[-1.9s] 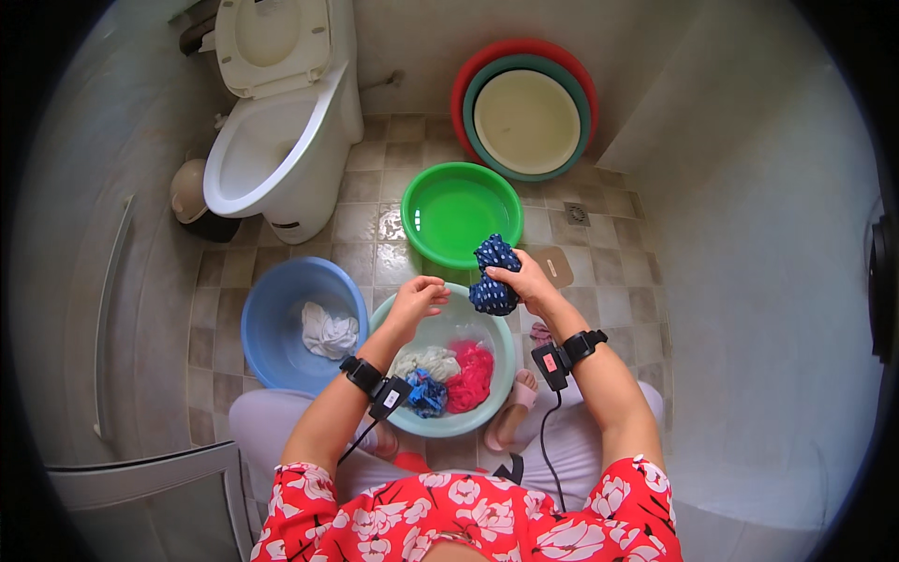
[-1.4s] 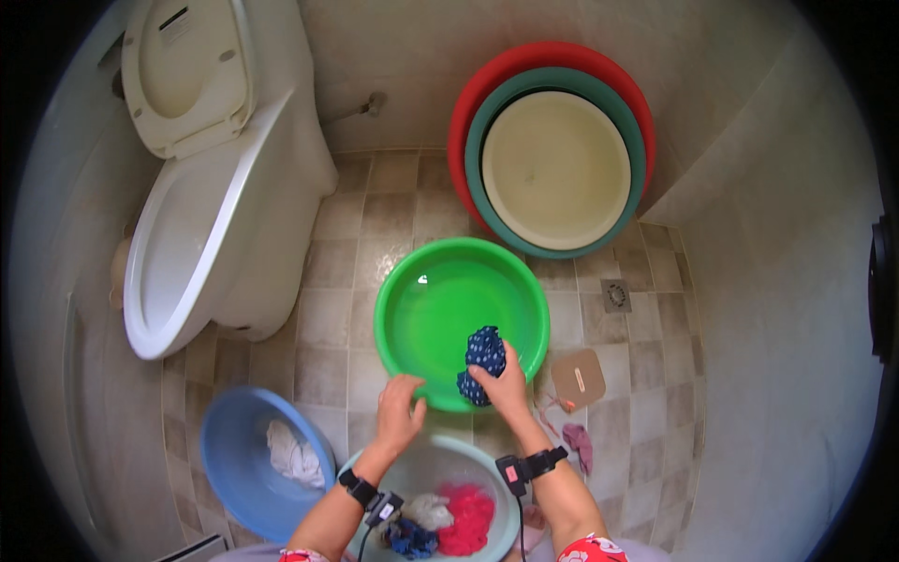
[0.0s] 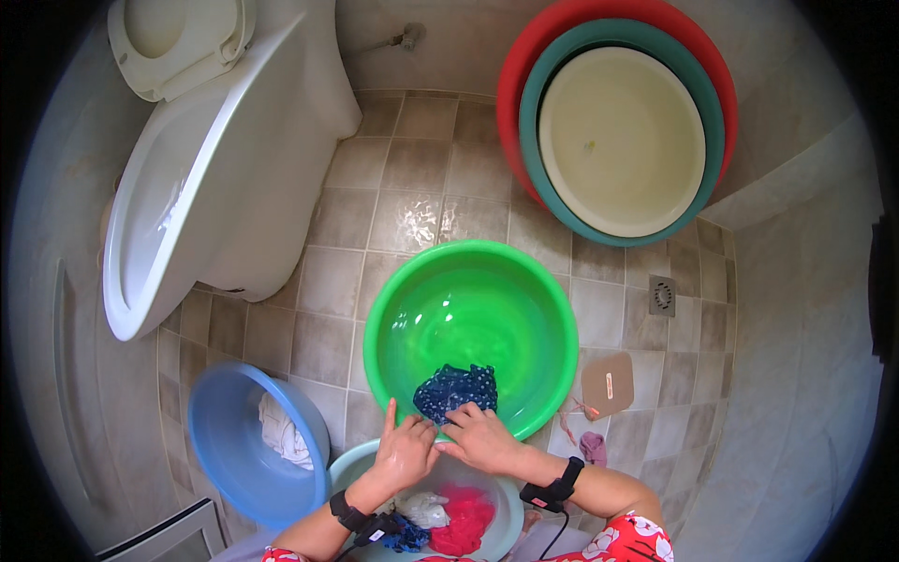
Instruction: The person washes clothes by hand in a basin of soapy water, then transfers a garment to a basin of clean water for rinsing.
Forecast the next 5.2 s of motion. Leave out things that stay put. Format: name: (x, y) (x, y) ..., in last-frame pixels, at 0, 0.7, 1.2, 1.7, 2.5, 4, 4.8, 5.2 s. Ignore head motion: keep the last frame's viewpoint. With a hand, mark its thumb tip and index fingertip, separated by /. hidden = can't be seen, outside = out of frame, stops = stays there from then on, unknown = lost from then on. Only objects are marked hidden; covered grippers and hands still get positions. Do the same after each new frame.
navy polka-dot garment: (455, 392) (570, 509) stops
bright green plastic basin: (471, 341) (471, 341) (471, 341) (471, 341) (471, 341) (565, 410) (566, 450) (563, 451)
mauve cloth: (593, 448) (593, 448) (563, 471) (528, 453) (368, 396) (319, 383) stops
left hand: (438, 446)/(433, 431) (411, 400)/(378, 359) (534, 466)/(551, 441) (541, 480)/(534, 421) (370, 409)/(353, 374) (470, 418)/(452, 379) (473, 480)/(459, 469) (470, 458)/(466, 439)
right hand: (443, 448)/(449, 430) (556, 398)/(582, 370) (567, 471)/(575, 447) (538, 458)/(543, 445) (456, 429)/(453, 410) (602, 453)/(644, 428) (619, 469)/(645, 437) (582, 432)/(599, 412)

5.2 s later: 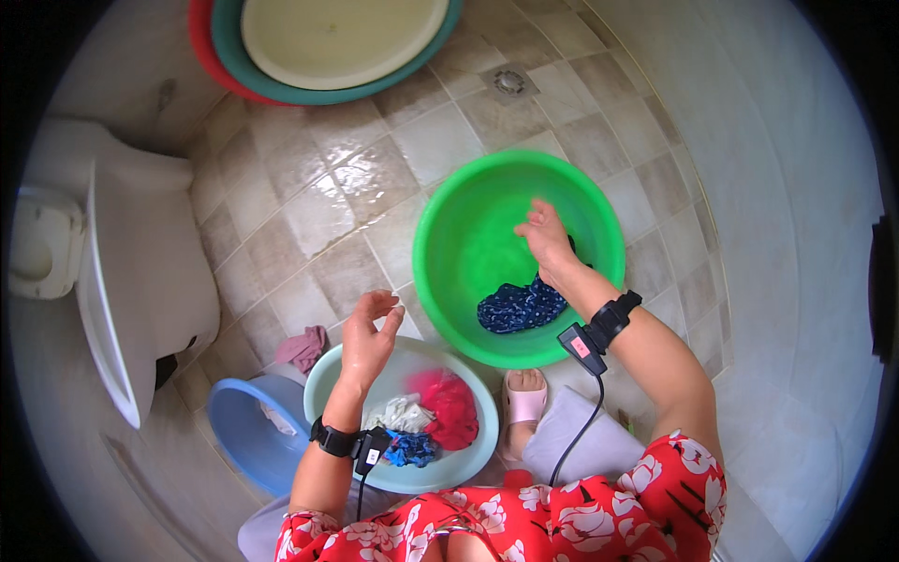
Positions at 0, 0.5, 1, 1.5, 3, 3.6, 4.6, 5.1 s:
bright green plastic basin: (518, 259) (518, 259) (518, 259) (510, 257) (547, 290) stops
cream-white garment: (402, 413) (402, 413) (402, 413) (402, 413) (402, 413) (394, 411) (366, 419) (345, 430)
pinkish-red garment: (445, 407) (445, 407) (445, 407) (445, 407) (445, 407) (431, 423) (370, 474) (373, 476)
left hand: (398, 311)/(388, 296) (321, 388)/(330, 379) (394, 358)/(405, 351) (409, 284)/(421, 275) (380, 362)/(387, 359) (389, 429)/(372, 413) (376, 435)/(362, 416) (394, 460)/(384, 430)
right hand: (516, 226)/(529, 200) (437, 248)/(447, 221) (529, 309)/(535, 306) (559, 317)/(572, 308) (529, 328)/(544, 322) (440, 387)/(429, 359) (435, 439)/(427, 401) (435, 465)/(434, 425)

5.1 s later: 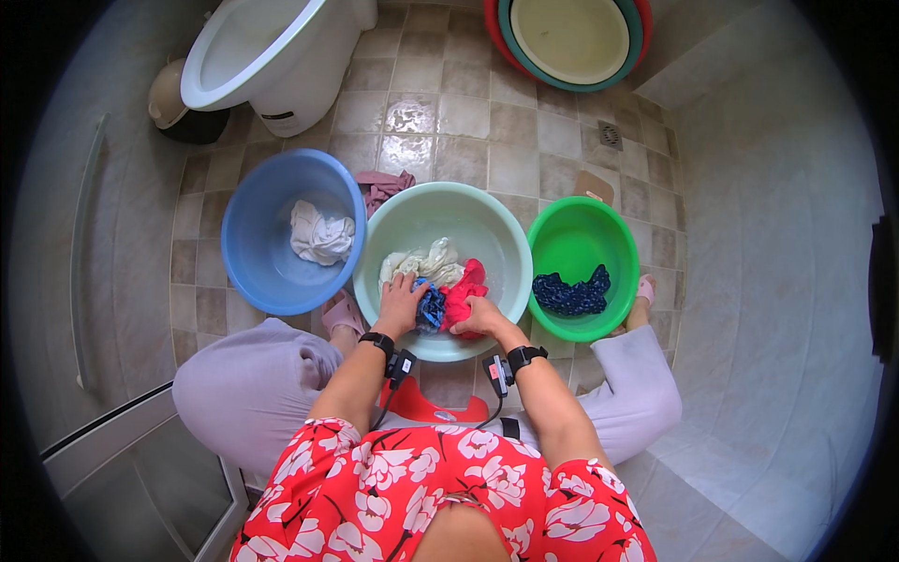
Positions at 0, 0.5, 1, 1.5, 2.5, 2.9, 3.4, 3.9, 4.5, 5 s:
blue floral garment: (430, 305) (432, 290) (454, 239) (446, 237) (449, 239) (448, 237) (442, 238) (442, 238) (443, 237) (456, 248)
cream-white garment: (424, 263) (424, 263) (418, 273) (418, 274) (431, 302) (430, 302) (419, 309) stops
pinkish-red garment: (464, 295) (457, 314) stops
left hand: (412, 314)/(425, 285) (430, 284)/(429, 272) (410, 262)/(400, 240) (401, 292)/(400, 266) (429, 321)/(434, 313) (432, 316)/(436, 291) (426, 325)/(442, 305) (427, 317)/(441, 291) (431, 277)/(431, 251) (437, 247)/(443, 241)
right hand: (454, 332)/(465, 304) (442, 305)/(447, 265) (465, 242)/(467, 220) (460, 247)/(463, 225) (447, 322)/(448, 314) (464, 272)/(461, 260) (447, 296)/(450, 286) (447, 293)/(448, 285) (459, 267)/(456, 261) (483, 248)/(474, 241)

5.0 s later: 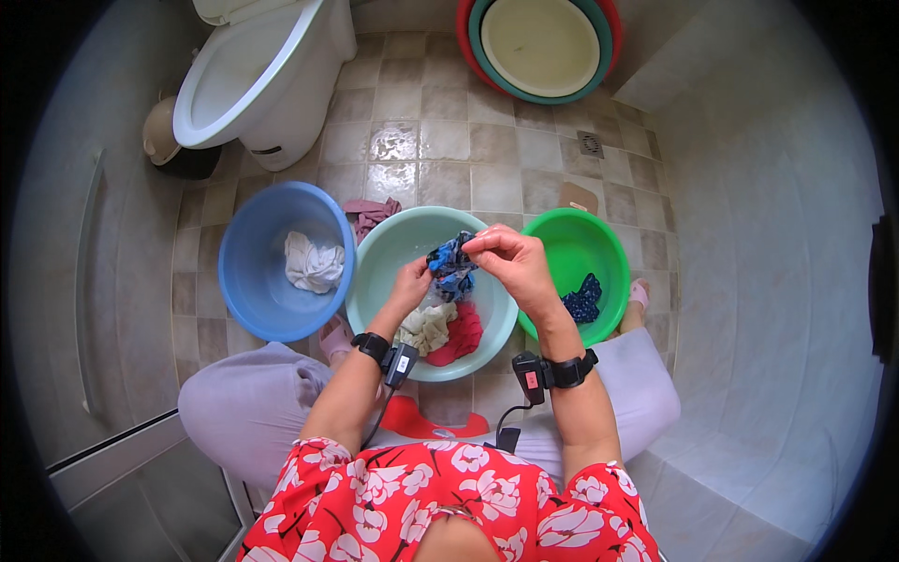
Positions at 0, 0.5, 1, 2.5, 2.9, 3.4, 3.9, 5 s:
blue floral garment: (452, 264) (463, 272) (461, 280) (461, 269) (461, 262) (468, 256) (475, 246) (474, 248)
left hand: (434, 268)/(440, 261) (439, 257)/(443, 252) (446, 284)/(441, 271) (448, 247)/(463, 238) (474, 239)/(488, 219) (466, 233)/(476, 194) (478, 241)/(474, 176) (411, 217)/(414, 194)
right hand: (475, 256)/(467, 251) (506, 264)/(497, 254) (493, 268)/(479, 259) (508, 261)/(510, 229) (482, 285)/(488, 265) (545, 252)/(535, 256) (514, 259)/(502, 263) (611, 224)/(592, 229)

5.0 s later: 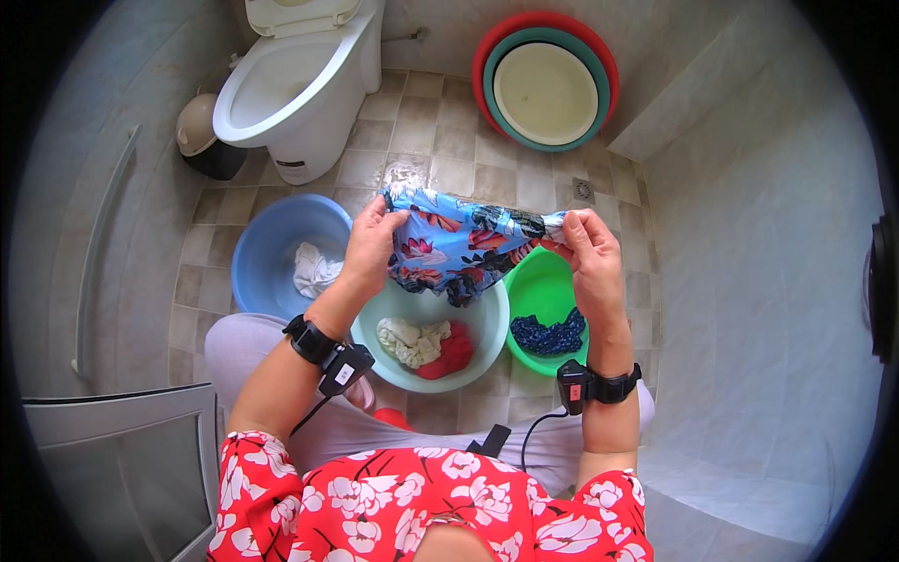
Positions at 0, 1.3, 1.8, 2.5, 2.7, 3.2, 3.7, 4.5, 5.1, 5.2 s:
blue floral garment: (457, 244) (459, 264) (464, 277) (444, 291) (445, 281) (462, 272) (473, 267) (481, 265) (474, 259) (472, 260)
left hand: (405, 213)/(411, 196) (440, 259)/(429, 235) (452, 258)/(445, 254) (468, 257)/(456, 250) (460, 243)/(453, 233) (439, 272)/(434, 280) (411, 232)/(415, 235) (415, 240)/(411, 240) (411, 238)/(416, 238) (422, 245)/(423, 245)
right hand: (572, 217)/(556, 223) (495, 231)/(483, 221) (509, 256)/(499, 250) (456, 268)/(461, 257) (468, 255)/(461, 248) (479, 262)/(477, 227) (517, 263)/(526, 218) (529, 264)/(539, 215) (502, 262)/(512, 202) (502, 257)/(513, 200)

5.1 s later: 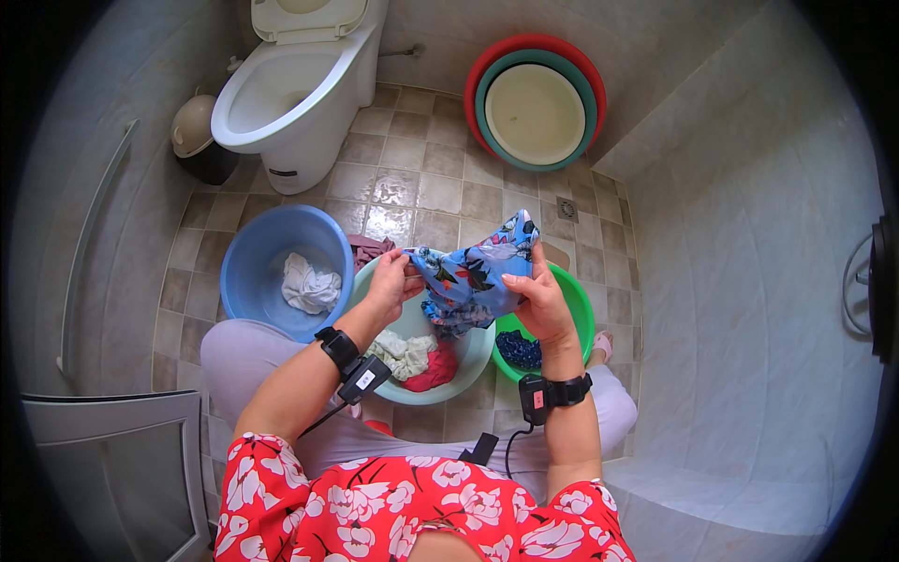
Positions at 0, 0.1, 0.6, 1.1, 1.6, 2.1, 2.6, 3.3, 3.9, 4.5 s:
blue floral garment: (473, 278) (476, 278) (475, 278) (474, 278) (482, 282) (479, 276) (486, 275) (476, 273) (453, 280) (438, 276)
left hand: (408, 256)/(412, 256) (419, 263)/(419, 263) (434, 278)/(434, 276) (400, 255)/(408, 257) (440, 269)/(448, 293) (422, 244)/(430, 249) (446, 262)/(465, 279) (454, 259)/(477, 271) (473, 268)/(476, 263) (472, 260)/(476, 251)
right hand: (507, 280)/(515, 225) (506, 276)/(515, 223) (507, 278)/(514, 221) (515, 274)/(526, 225) (521, 272)/(532, 225) (513, 274)/(524, 225) (512, 278)/(524, 221) (486, 280)/(491, 231) (469, 294)/(472, 268) (461, 300)/(468, 301)

